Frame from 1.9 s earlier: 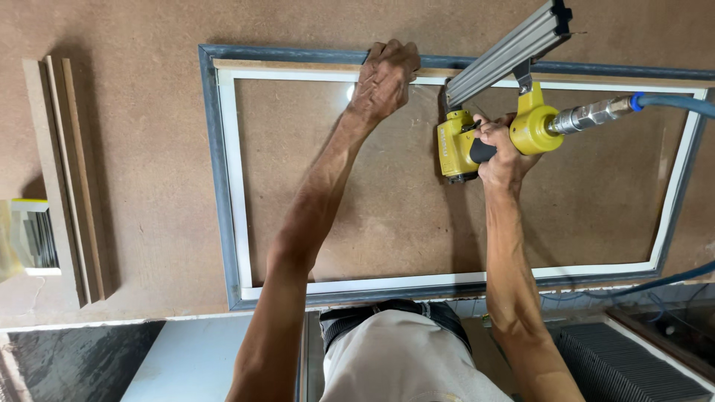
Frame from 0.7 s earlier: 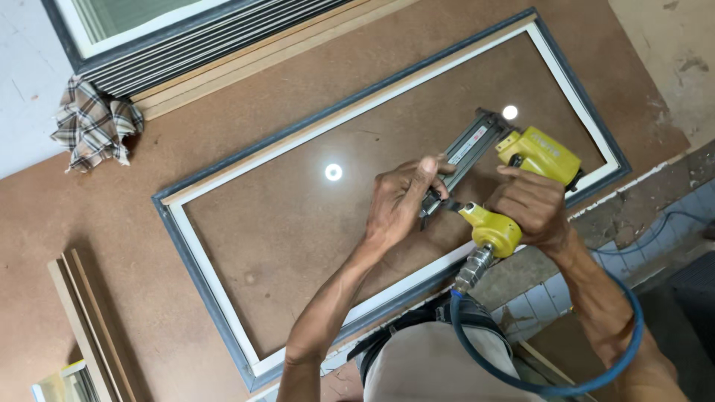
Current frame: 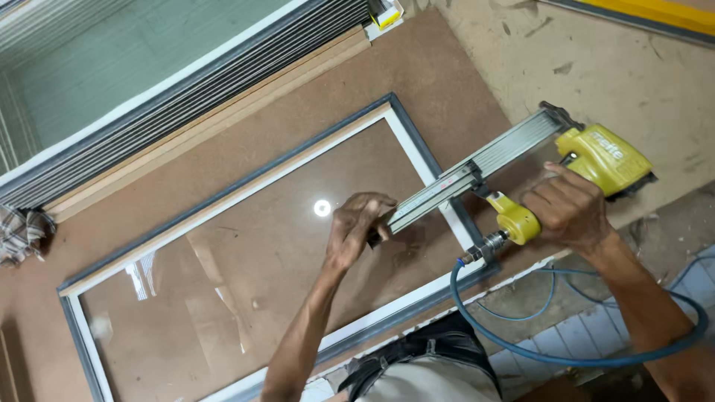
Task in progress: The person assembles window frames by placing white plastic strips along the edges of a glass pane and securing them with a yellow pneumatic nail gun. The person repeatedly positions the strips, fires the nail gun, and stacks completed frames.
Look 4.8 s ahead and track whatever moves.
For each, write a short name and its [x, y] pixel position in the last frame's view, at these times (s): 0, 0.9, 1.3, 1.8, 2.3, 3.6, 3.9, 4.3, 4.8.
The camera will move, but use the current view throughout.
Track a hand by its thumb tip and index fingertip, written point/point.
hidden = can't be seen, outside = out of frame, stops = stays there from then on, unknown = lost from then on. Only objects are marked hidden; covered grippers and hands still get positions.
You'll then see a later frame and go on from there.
yellow pneumatic nail gun: [564, 173] [566, 156] [544, 163] [509, 179] [502, 175] [463, 194] [458, 208] [447, 226] [433, 228]
yellow box of nails: [385, 13] [387, 2] [424, 64] [433, 80] [441, 89] hidden hidden hidden hidden
strip of nails: hidden hidden hidden hidden hidden [412, 189] [412, 206] [404, 225] hidden
left hand: [369, 194]/[385, 205] [381, 26]/[391, 15] [418, 95]/[429, 85] [422, 93]/[431, 84] [432, 98]/[438, 89] [407, 183]/[406, 176] [407, 209]/[407, 205] [399, 231]/[399, 219] [277, 335]/[310, 320]
right hand: [516, 205]/[529, 202] [519, 188]/[541, 188] [506, 200]/[520, 200] [485, 212]/[494, 213] [480, 209]/[488, 209] [448, 245]/[458, 240] [440, 264]/[452, 257] [431, 280]/[441, 274] [407, 276]/[428, 276]

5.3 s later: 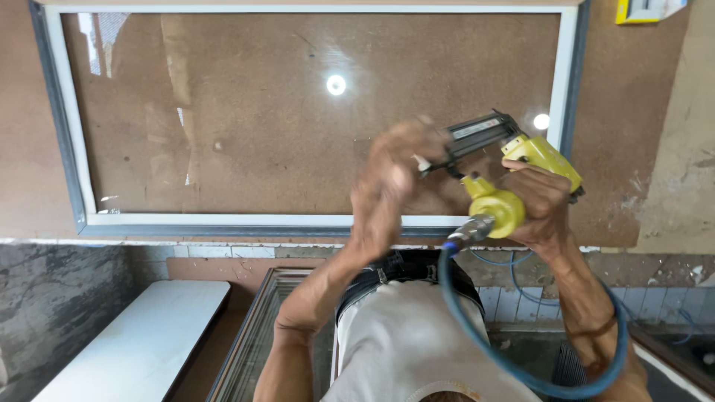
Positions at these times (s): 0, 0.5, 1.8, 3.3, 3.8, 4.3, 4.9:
yellow pneumatic nail gun: [520, 168] [451, 154] [319, 77] [204, 78] [200, 77] [257, 79] [258, 53]
left hand: [402, 182]/[431, 158] [255, 344]/[294, 354] [288, 34]/[294, 29] [162, 21]/[171, 14] [170, 29]/[175, 18] [81, 46]/[62, 29] outside
right hand: [475, 197]/[496, 191] [446, 164]/[459, 160] [323, 83]/[331, 72] [206, 82]/[208, 69] [204, 87]/[203, 69] [264, 81]/[268, 63] [256, 52]/[269, 22]

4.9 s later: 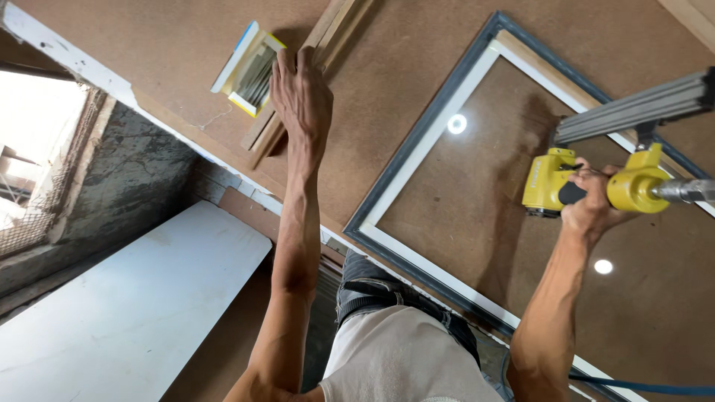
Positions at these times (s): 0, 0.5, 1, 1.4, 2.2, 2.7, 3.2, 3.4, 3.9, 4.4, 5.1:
yellow pneumatic nail gun: [587, 176] [567, 159] [579, 136] [564, 95] [525, 148] [522, 150] [482, 199] [461, 217] [464, 214] [584, 295] outside
gray window frame with glass pane: [564, 234] [564, 234] [564, 234] [564, 234] [564, 234] [564, 234] [564, 234] [564, 234] [564, 234] [564, 234] [610, 283]
short wooden strip: [313, 73] [422, 132] [425, 138] [433, 140] [429, 145] [429, 143] [415, 158] [413, 161] [413, 160] [430, 142] [430, 142]
left hand: [314, 69]/[311, 57] [408, 139]/[413, 121] [419, 135]/[419, 125] [426, 141]/[424, 137] [428, 142]/[427, 133] [428, 141]/[429, 133] [392, 196]/[391, 181] [388, 202]/[383, 192] [397, 202]/[386, 189] [372, 197]/[369, 191] [654, 180]/[673, 154]
right hand: [591, 178]/[626, 168] [567, 160]/[593, 147] [576, 143]/[583, 147] [569, 107]/[579, 109] [532, 165]/[537, 163] [530, 166]/[535, 159] [489, 214]/[498, 213] [470, 230]/[478, 231] [476, 229]/[481, 226] [588, 305]/[598, 303] outside

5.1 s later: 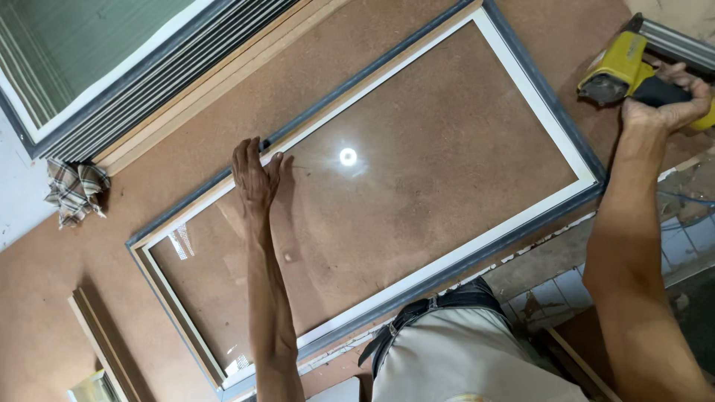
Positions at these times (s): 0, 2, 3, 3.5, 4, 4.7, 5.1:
yellow pneumatic nail gun: [642, 76] [609, 72] [609, 72] [609, 72] [613, 50] stops
gray window frame with glass pane: [363, 201] [291, 197] [338, 217] stops
short wooden strip: [177, 313] [459, 119] [494, 98] stops
long wooden strip: hidden hidden [254, 63] [267, 89] [281, 130] [304, 150] [310, 140]
left hand: [279, 152]/[258, 140] [297, 317]/[306, 300] [252, 77]/[243, 66] [267, 91]/[258, 84] [275, 138]/[264, 129] [280, 166]/[275, 157] [327, 128]/[323, 121]
right hand: [713, 61]/[695, 72] [162, 148]/[156, 126] [704, 74]/[685, 84] [667, 60]/[653, 60] [613, 43]/[636, 10] [618, 44]/[636, 20] [611, 43]/[631, 6]

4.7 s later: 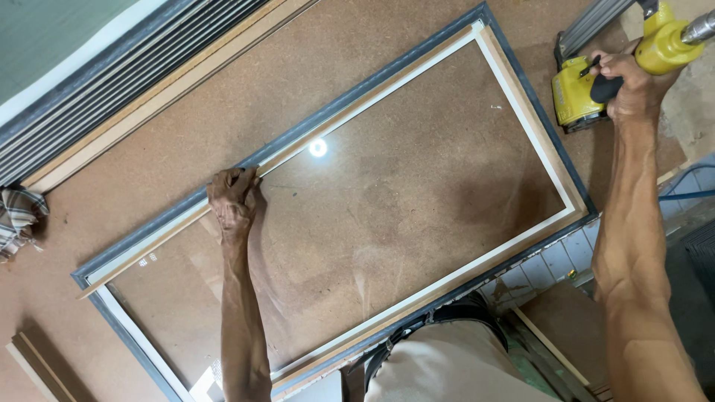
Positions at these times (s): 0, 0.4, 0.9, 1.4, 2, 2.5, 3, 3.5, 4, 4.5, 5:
yellow pneumatic nail gun: [603, 76] [606, 73] [555, 85] [506, 87] [477, 118] [416, 139] [410, 156] [312, 205] [314, 204] [257, 244] [197, 273]
long wooden strip: [285, 159] [292, 148] [291, 154] [273, 166] [276, 165] [264, 172] [258, 172] [234, 187] [235, 187] [183, 221] [158, 236]
left hand: [258, 177]/[253, 167] [311, 135]/[305, 127] [381, 97]/[381, 88] [388, 98]/[386, 89] [383, 99]/[385, 87] [334, 130]/[333, 121] [332, 129]/[328, 122] [250, 178]/[250, 173] [258, 184]/[258, 174] [191, 214]/[191, 209] [179, 227]/[180, 221]
right hand: [610, 61]/[629, 39] [605, 60]/[626, 25] [566, 80]/[577, 72] [510, 83]/[522, 78] [483, 128]/[494, 123] [424, 144]/[429, 139] [414, 162]/[418, 148] [319, 202]/[321, 191] [328, 210]/[328, 206] [261, 245]/[261, 233] [206, 269]/[201, 260]

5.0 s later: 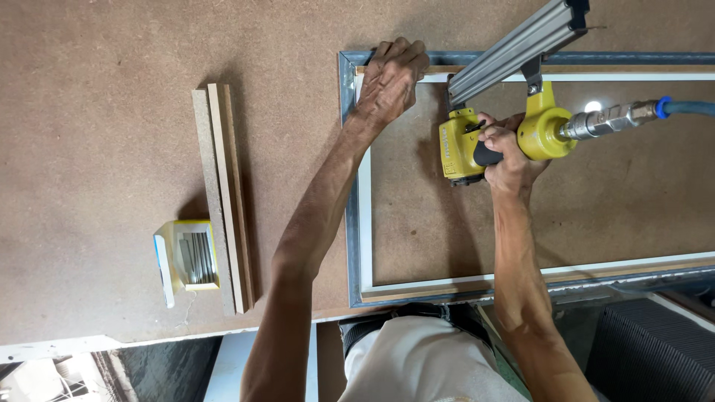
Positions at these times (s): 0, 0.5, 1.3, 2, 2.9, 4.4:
yellow pneumatic nail gun: [494, 134] [499, 144] [496, 105] [484, 119] [447, 66] [444, 148]
long wooden strip: [570, 69] [570, 67] [585, 111] stops
short wooden strip: hidden hidden [242, 179] [340, 163] [359, 167] [362, 164]
left hand: [413, 71]/[422, 66] [410, 74]/[424, 64] [251, 190]/[232, 187] [339, 178]/[332, 166] [362, 177]/[353, 172] [363, 172]/[353, 161]
right hand: [496, 135]/[509, 123] [505, 151]/[520, 141] [503, 102]/[527, 64] [478, 118]/[486, 104] [458, 75]/[469, 69] [463, 163]/[460, 155]

